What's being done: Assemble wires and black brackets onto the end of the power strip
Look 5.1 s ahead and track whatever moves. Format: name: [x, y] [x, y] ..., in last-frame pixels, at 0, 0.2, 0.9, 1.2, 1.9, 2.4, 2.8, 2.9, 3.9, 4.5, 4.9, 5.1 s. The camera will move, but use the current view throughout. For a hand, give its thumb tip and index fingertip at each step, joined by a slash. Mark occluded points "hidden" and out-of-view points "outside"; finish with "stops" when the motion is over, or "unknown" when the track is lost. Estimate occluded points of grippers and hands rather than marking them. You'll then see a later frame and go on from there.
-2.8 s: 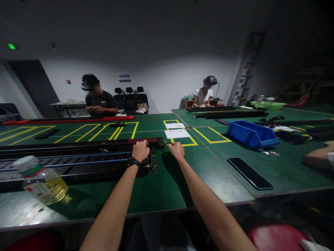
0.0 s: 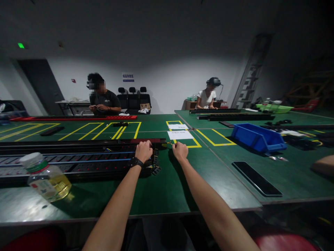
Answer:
black bracket with wires: [156, 169] [156, 169] [156, 169] [156, 169] [156, 169] [156, 169] [156, 169] [156, 169] [156, 169] [162, 168] [156, 159] [155, 161]
right hand: [175, 144]/[175, 146] [174, 146]/[175, 148] [171, 142]/[170, 143] [180, 142]/[177, 141] [179, 144]/[180, 145] [176, 143]/[176, 145] [176, 143]/[175, 145] [175, 143]/[175, 145] [169, 144]/[170, 148] [166, 164]/[167, 165] [163, 156]/[165, 158] [155, 163]/[158, 165]

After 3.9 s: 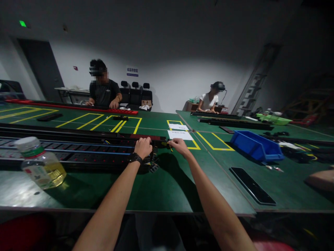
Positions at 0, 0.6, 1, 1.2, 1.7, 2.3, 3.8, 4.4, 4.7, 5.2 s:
black bracket with wires: [154, 167] [160, 167] [154, 157] [153, 159] [150, 160] [149, 160] [153, 156] stops
right hand: [168, 143]/[169, 147] [164, 163]/[165, 164] [162, 154]/[163, 156] [153, 161]/[156, 163] [152, 161]/[155, 164] [147, 160]/[149, 161] [162, 149]/[162, 149] [157, 155]/[156, 155] [156, 153]/[155, 153] [153, 151]/[152, 153]

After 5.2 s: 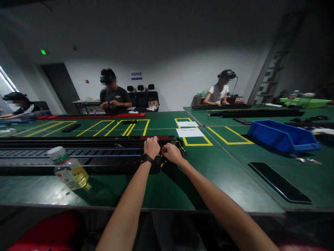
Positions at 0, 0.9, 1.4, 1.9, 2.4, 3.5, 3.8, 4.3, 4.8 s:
black connector with yellow-green wires: [180, 143] [180, 143] [179, 142] [188, 140] hidden hidden hidden hidden hidden
black bracket with wires: [164, 158] [165, 155] [175, 154] [181, 155] [171, 156] [174, 155] [173, 154] stops
right hand: [163, 151]/[162, 152] [163, 143]/[163, 145] [178, 141]/[177, 143] [187, 140]/[187, 139] [166, 148]/[163, 145] [175, 147]/[176, 151] [174, 147]/[174, 151] [171, 149]/[172, 151] [174, 149]/[170, 148]

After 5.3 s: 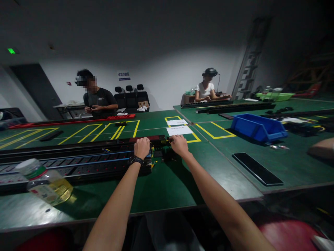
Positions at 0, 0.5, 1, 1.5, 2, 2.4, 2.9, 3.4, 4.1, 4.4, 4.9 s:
left hand: [148, 139]/[148, 142] [149, 139]/[149, 142] [149, 140]/[149, 143] [149, 140]/[149, 143] [150, 142]/[150, 144] [154, 145]/[154, 144] [152, 143]/[153, 143] [149, 144]/[150, 143] stops
right hand: [172, 142]/[169, 140] [171, 142]/[170, 141] [172, 141]/[172, 143] [171, 143]/[171, 145] [174, 146]/[174, 147] [167, 145]/[166, 146] [163, 150]/[160, 147] [158, 155]/[157, 152] [160, 153]/[161, 151] stops

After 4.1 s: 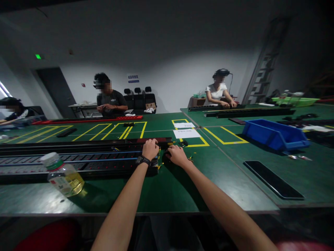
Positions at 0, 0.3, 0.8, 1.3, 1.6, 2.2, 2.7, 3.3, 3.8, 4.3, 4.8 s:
left hand: [155, 145]/[157, 144] [155, 145]/[157, 144] [155, 145]/[157, 144] [156, 146]/[157, 144] [156, 146]/[157, 145] [156, 145]/[158, 144] [170, 163]/[167, 161] [171, 176]/[170, 175] [166, 171]/[166, 169] [160, 163]/[158, 161] [160, 166]/[158, 164]
right hand: [167, 155]/[168, 152] [167, 154]/[167, 152] [167, 155]/[167, 153] [167, 155]/[167, 152] [167, 155]/[167, 153] [167, 155]/[167, 153] [166, 155]/[166, 153] [167, 155]/[167, 153] [173, 148]/[172, 146] [188, 146]/[187, 147] [185, 149]/[184, 150]

